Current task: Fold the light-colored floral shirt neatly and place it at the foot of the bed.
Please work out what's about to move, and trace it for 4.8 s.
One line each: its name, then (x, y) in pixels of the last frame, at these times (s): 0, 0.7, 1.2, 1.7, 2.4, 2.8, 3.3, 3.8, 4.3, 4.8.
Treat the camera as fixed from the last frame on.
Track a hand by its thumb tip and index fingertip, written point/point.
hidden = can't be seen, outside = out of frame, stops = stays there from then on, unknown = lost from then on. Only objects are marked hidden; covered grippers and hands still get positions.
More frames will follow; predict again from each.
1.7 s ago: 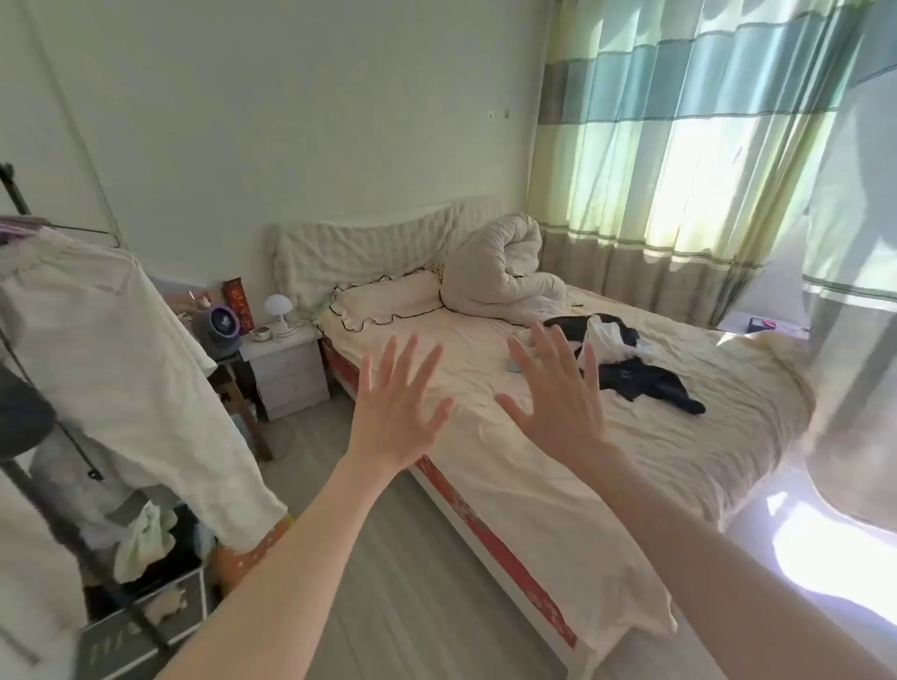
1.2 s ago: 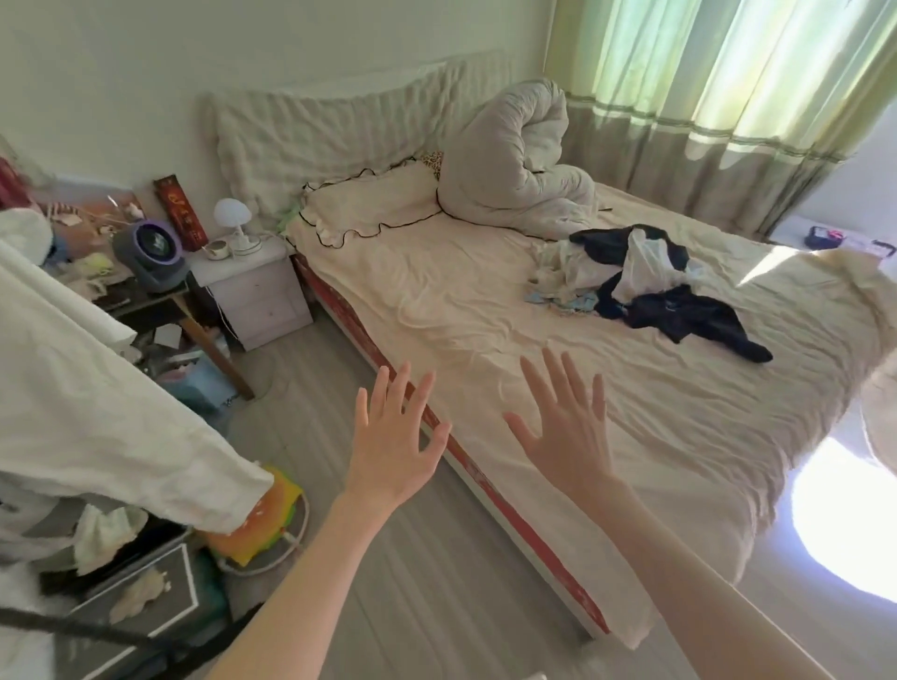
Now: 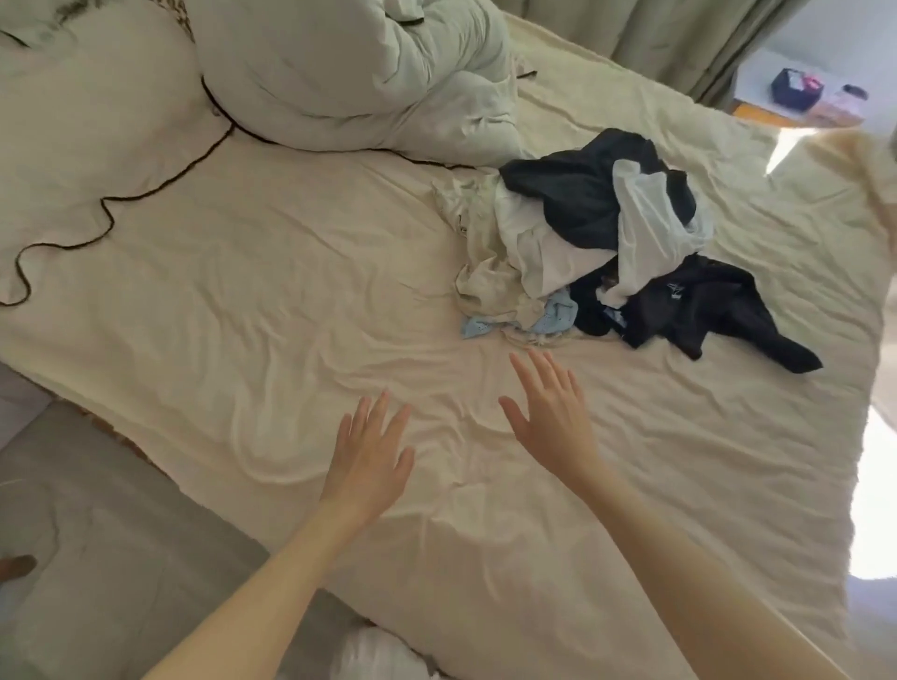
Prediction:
light floral button-up shirt: (486, 259) (481, 251) (483, 282) (427, 335) (364, 358) (375, 353) (394, 346) (435, 334) (285, 363) (173, 411)
white garment with pink lettering: (547, 252) (547, 252) (547, 252) (547, 252) (476, 310) (476, 318) (547, 298) (521, 292) stops
left hand: (410, 440)/(407, 393) (433, 389)/(429, 350) (470, 311)/(458, 302) (377, 369)/(389, 363) (260, 396)/(249, 384) (389, 436)/(374, 385) (361, 430)/(372, 415) (391, 391)/(395, 388) (100, 192)/(110, 173) outside
right hand: (502, 394)/(516, 349) (487, 296)/(484, 272) (468, 357)/(467, 332) (494, 399)/(513, 371) (475, 382)/(485, 358) (489, 350)/(500, 329) (571, 273)/(574, 274) (427, 430)/(434, 365) (433, 240)/(426, 267) (206, 144)/outside

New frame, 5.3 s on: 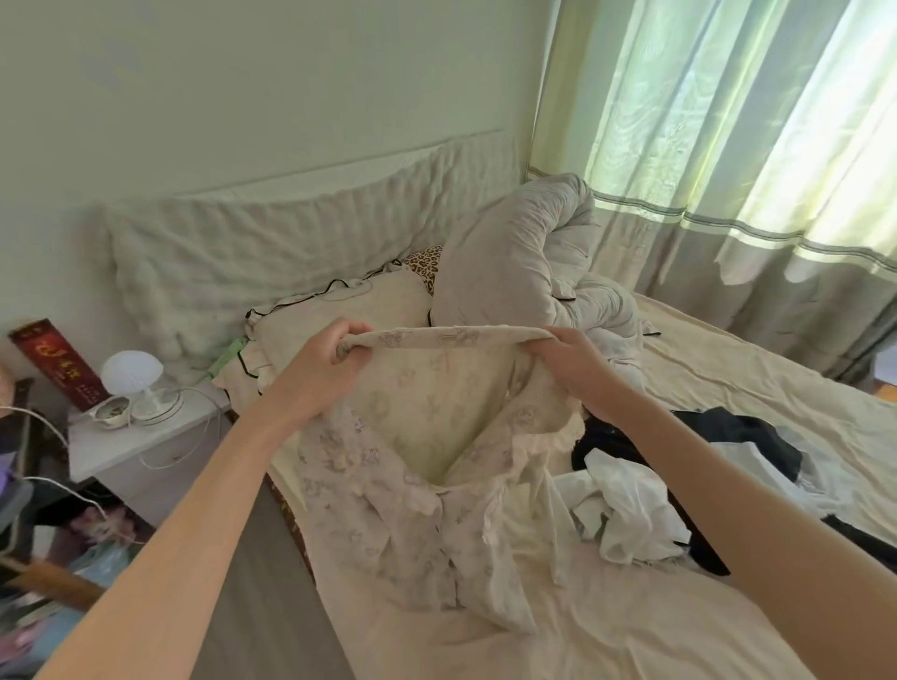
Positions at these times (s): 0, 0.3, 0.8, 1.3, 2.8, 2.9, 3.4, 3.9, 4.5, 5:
light floral button-up shirt: (435, 470) (448, 480) (455, 496) (475, 537) (472, 540) (471, 537) (466, 551) (464, 550) (452, 551) (445, 542)
left hand: (375, 344)/(383, 342) (323, 368)/(338, 352) (358, 402)/(358, 413) (355, 422)/(356, 442) (426, 393)/(406, 413) (433, 405)/(417, 418) (392, 472)/(388, 458) (339, 516)/(332, 520) (339, 486)/(342, 478) (307, 465)/(307, 467)
right hand: (523, 339)/(514, 353) (521, 367)/(534, 375) (570, 396)/(557, 404) (590, 420)/(570, 420) (530, 409)/(543, 431) (524, 418)/(534, 437) (460, 491)/(470, 475) (414, 543)/(426, 521) stops

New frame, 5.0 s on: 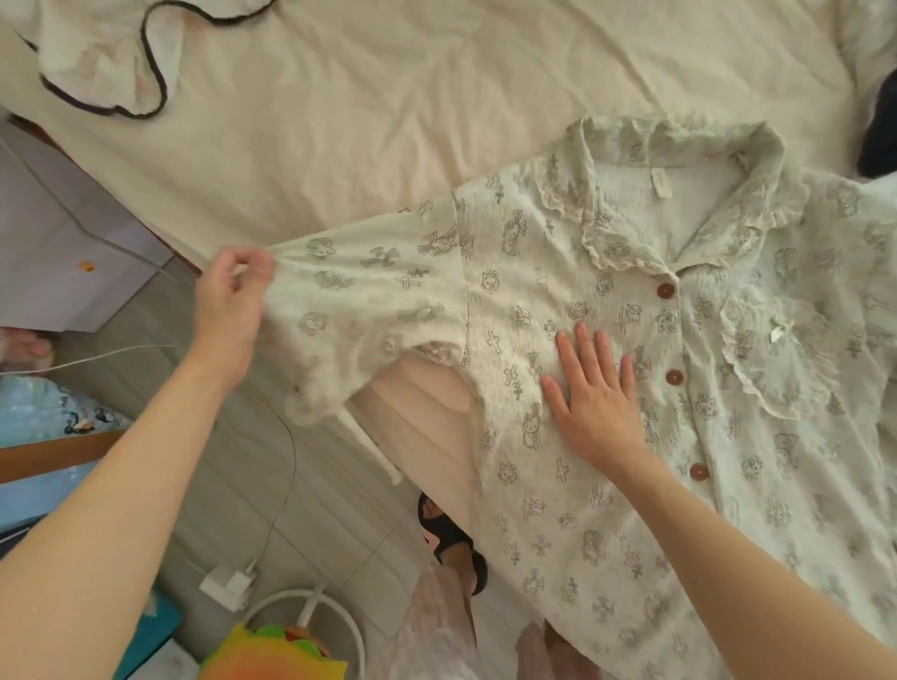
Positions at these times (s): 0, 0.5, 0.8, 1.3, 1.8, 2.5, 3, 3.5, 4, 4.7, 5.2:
light floral button-up shirt: (670, 400) (669, 395) (671, 401) (678, 414) (667, 406) (762, 419) (721, 422) (710, 414) (709, 414) (721, 411) (694, 413)
left hand: (269, 253)/(270, 260) (276, 262)/(237, 233) (418, 369)/(429, 318) (484, 407)/(496, 363) (752, 513)/(757, 461) outside (652, 444)/(646, 454) (785, 251)/(751, 228) (803, 218)/(761, 216) (782, 282)/(758, 260) (673, 472)/(671, 438)
right hand: (547, 375)/(566, 327) (546, 375)/(566, 327) (513, 396)/(530, 345) (759, 435)/(771, 398) outside outside/(866, 563) outside/(881, 494) (826, 373)/(826, 383) (896, 373)/(853, 368) (851, 385)/(828, 374) (768, 471)/(746, 464)

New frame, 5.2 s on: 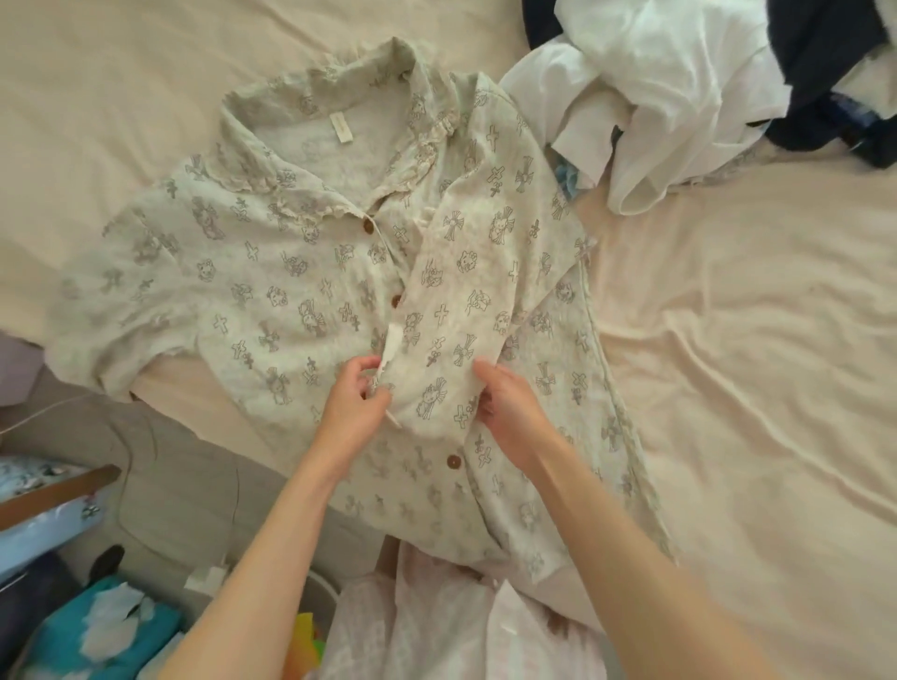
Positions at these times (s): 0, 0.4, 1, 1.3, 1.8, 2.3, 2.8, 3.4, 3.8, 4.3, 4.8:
light floral button-up shirt: (406, 329) (394, 335) (396, 331) (397, 328) (380, 336) (391, 331) (401, 332) (413, 324) (391, 327) (365, 335) (297, 350)
left hand: (390, 386)/(387, 357) (339, 398)/(354, 397) (305, 401)/(299, 387) (305, 399)/(307, 402) (237, 389)/(237, 394) (261, 390)/(271, 375) (445, 181)/(445, 140) (476, 125)/(486, 105) (273, 290)/(286, 261) (58, 299)/(38, 273) outside
right hand: (472, 361)/(452, 361) (420, 383)/(386, 408) (429, 407)/(414, 402) (395, 403)/(391, 393) (402, 418)/(395, 419) (443, 396)/(432, 407) (544, 241)/(534, 254) (568, 247)/(557, 265) (452, 286)/(475, 248) (178, 389)/(185, 356) (145, 340)/(148, 342)

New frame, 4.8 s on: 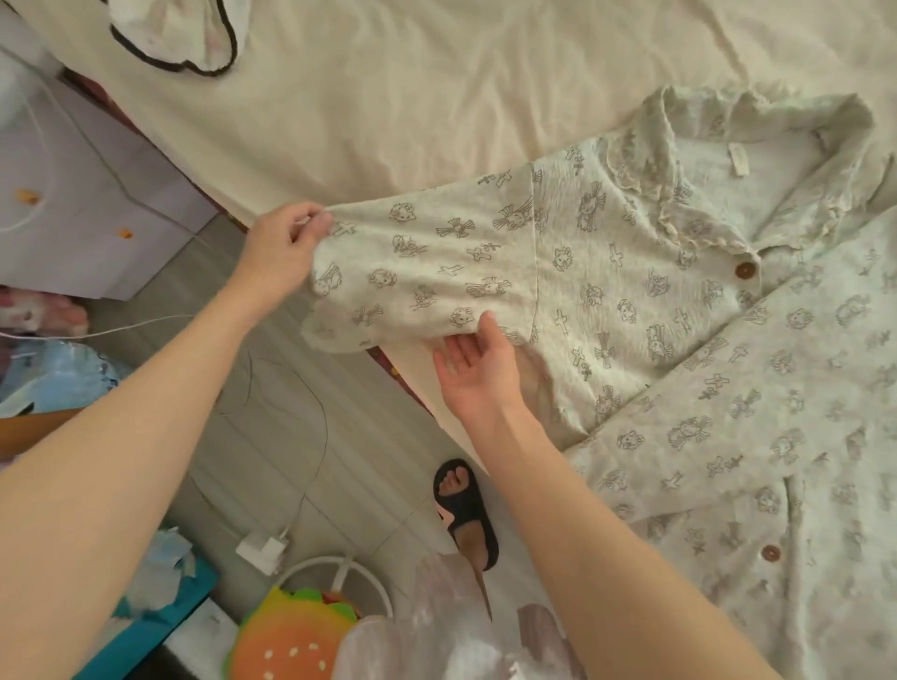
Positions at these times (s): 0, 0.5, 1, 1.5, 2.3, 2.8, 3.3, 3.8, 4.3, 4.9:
light floral button-up shirt: (729, 393) (732, 398) (734, 423) (792, 469) (774, 425) (735, 407) (759, 408) (764, 423) (759, 402) (743, 379)
left hand: (329, 210)/(336, 225) (340, 292)/(331, 281) (269, 351)/(269, 353) (265, 385)/(266, 387) outside (816, 525)/(800, 521) (826, 517)/(826, 524) (632, 440)/(616, 424) (592, 343)/(600, 351) (519, 337)/(516, 343)
right hand: (475, 312)/(461, 312) (386, 325)/(382, 335) (338, 390)/(338, 383) (364, 468)/(362, 454) outside outside/(884, 519) outside (895, 410)/(877, 372) (653, 198)/(663, 216) (592, 149)/(586, 163)

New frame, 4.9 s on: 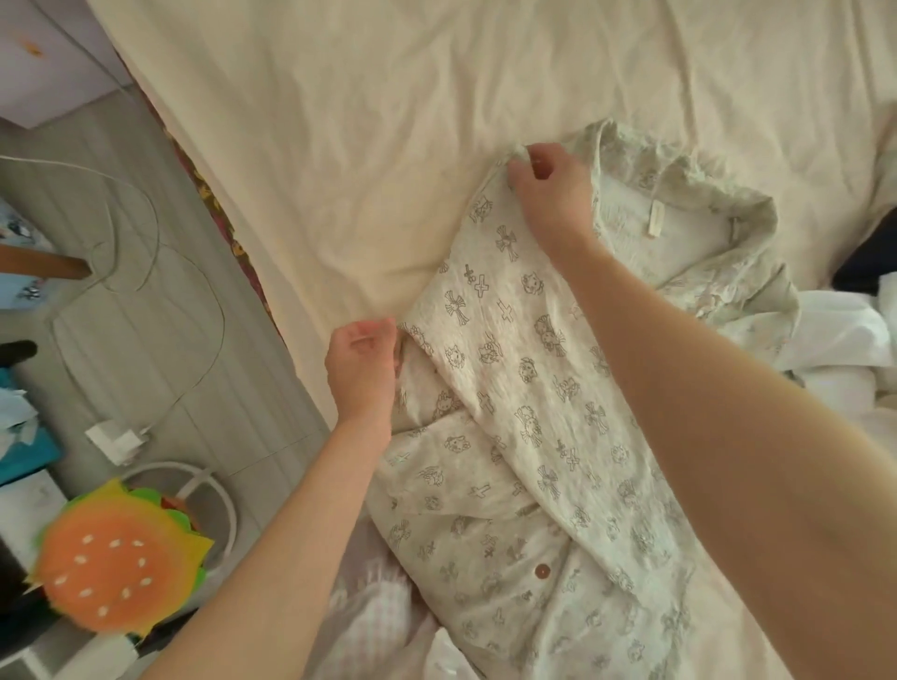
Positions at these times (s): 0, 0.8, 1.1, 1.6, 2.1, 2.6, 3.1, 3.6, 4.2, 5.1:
light floral button-up shirt: (568, 421) (573, 441) (566, 450) (557, 495) (577, 528) (560, 518) (557, 512) (554, 521) (555, 524) (594, 563)
left hand: (385, 315)/(381, 320) (403, 417)/(404, 426) (403, 528)/(398, 504) (329, 638)/(333, 618) (322, 666)/(326, 641) (323, 655)/(324, 633) (322, 657)/(326, 638) (319, 657)/(322, 636) (316, 656)/(318, 637) outside
right hand: (516, 153)/(510, 166) (467, 411)/(483, 362) (519, 569)/(530, 520) outside outside (507, 679)/(488, 653) (486, 669)/(482, 649) (513, 668)/(493, 668) outside outside

